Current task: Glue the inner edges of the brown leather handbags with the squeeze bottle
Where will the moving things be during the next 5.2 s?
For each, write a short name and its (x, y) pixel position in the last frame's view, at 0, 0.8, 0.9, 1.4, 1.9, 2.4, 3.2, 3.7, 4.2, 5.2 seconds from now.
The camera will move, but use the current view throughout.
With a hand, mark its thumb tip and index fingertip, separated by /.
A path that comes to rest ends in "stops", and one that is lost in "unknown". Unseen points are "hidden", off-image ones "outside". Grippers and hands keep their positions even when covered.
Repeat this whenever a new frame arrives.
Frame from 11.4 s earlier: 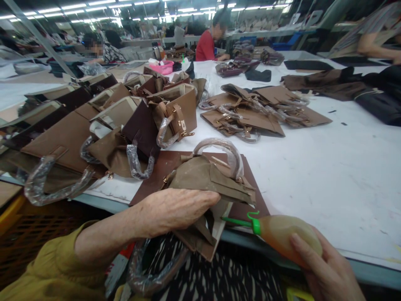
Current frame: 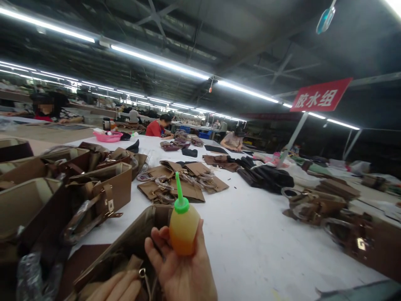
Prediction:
glue squeeze bottle with green nozzle: (184, 226) (225, 227) (218, 233) (198, 229) (215, 217) (184, 193) (141, 213) (139, 215) (193, 219) (191, 213)
brown leather handbag with olive lining: hidden (166, 275) (163, 283) (140, 292) (143, 276) (128, 273) (126, 291) (121, 294) (146, 267) (159, 261)
right hand: (199, 220)/(174, 228) (243, 218)/(216, 224) (237, 222)/(208, 228) (216, 209)/(189, 218) (224, 208)/(206, 204) (192, 179)/(179, 186) (148, 198)/(126, 222) (148, 198)/(129, 214) (202, 198)/(183, 208) (201, 197)/(188, 199)

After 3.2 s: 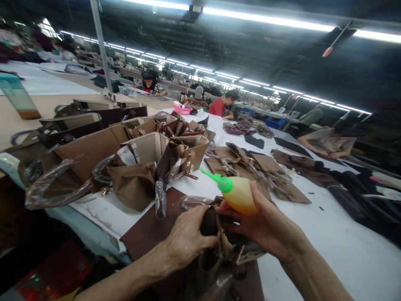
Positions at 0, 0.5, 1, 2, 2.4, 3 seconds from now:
glue squeeze bottle with green nozzle: (242, 194) (241, 195) (320, 238) (311, 227) (312, 226) (314, 231)
brown leather handbag with olive lining: (224, 251) (220, 250) (230, 237) (237, 239) stops
left hand: (220, 240)/(215, 219) (214, 225)/(216, 225) (212, 200)/(209, 196) (235, 227)/(219, 190) (232, 211)/(217, 195) (222, 204)/(220, 205)
right hand: (250, 182)/(226, 194) (253, 183)/(229, 189) (349, 222)/(298, 214) (345, 218)/(304, 205) (342, 218)/(301, 206) (341, 220)/(303, 208)

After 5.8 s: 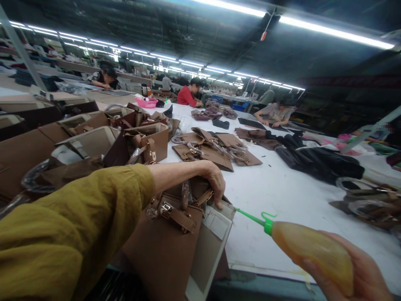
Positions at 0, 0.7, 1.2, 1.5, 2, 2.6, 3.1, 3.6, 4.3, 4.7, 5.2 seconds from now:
glue squeeze bottle with green nozzle: hidden hidden (307, 242) (295, 232) (284, 232) (289, 237) (291, 238) (281, 239) (271, 250) (264, 257) (256, 263)
brown leather handbag with olive lining: (182, 238) (181, 236) (191, 213) stops
left hand: (216, 214)/(210, 205) (218, 213)/(211, 203) (222, 193)/(218, 187) (222, 193)/(219, 190) (223, 195)/(218, 188) (222, 199)/(218, 191) (222, 199)/(218, 191) (221, 198)/(219, 191) (221, 201)/(219, 192) stops

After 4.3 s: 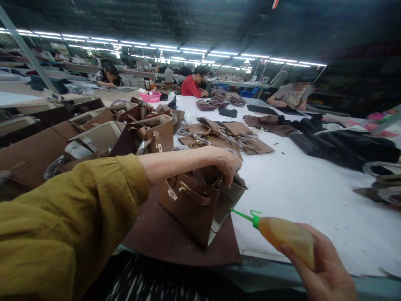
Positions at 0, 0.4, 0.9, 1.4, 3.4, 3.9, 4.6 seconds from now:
glue squeeze bottle with green nozzle: (285, 238) (278, 245) (269, 250) (263, 250) (259, 231) (257, 233) (257, 228)
brown leather handbag with olive lining: (199, 201) (200, 201) (200, 201) (200, 205) (187, 211) (185, 216) (185, 215)
left hand: (230, 189)/(227, 180) (227, 190)/(227, 181) (227, 191)/(227, 182) (222, 194)/(223, 187) (210, 198)/(211, 194) (206, 202)/(209, 201) (207, 201)/(209, 201)
right hand: (285, 242)/(292, 229) (278, 248)/(286, 235) (270, 254)/(277, 240) (263, 255)/(269, 238) (260, 229)/(265, 224) (256, 231)/(263, 225) (254, 227)/(265, 222)

